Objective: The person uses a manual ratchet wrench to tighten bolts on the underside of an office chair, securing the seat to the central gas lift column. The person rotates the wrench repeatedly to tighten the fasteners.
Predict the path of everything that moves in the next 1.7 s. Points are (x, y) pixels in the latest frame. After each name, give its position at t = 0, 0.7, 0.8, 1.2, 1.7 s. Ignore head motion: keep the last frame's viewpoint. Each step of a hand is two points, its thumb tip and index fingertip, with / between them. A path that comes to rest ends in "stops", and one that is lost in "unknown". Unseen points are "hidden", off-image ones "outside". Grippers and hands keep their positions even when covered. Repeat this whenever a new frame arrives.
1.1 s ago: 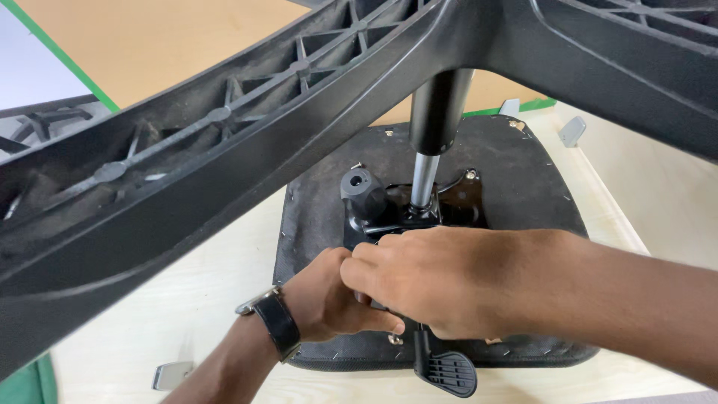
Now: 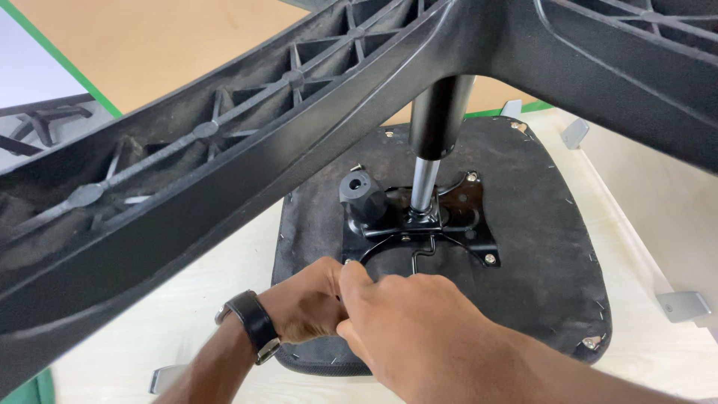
black-handled ratchet tool: hidden (367, 308) (369, 307) (359, 281) hidden
left hand: (367, 333)/(373, 324) (371, 341)/(376, 322) (371, 342)/(370, 321) (374, 327)/(383, 304) (388, 323)/(389, 299)
right hand: (345, 335)/(366, 308) (409, 321)/(369, 312) (414, 323)/(379, 310) (368, 318)/(388, 291) (356, 281)/(387, 270)

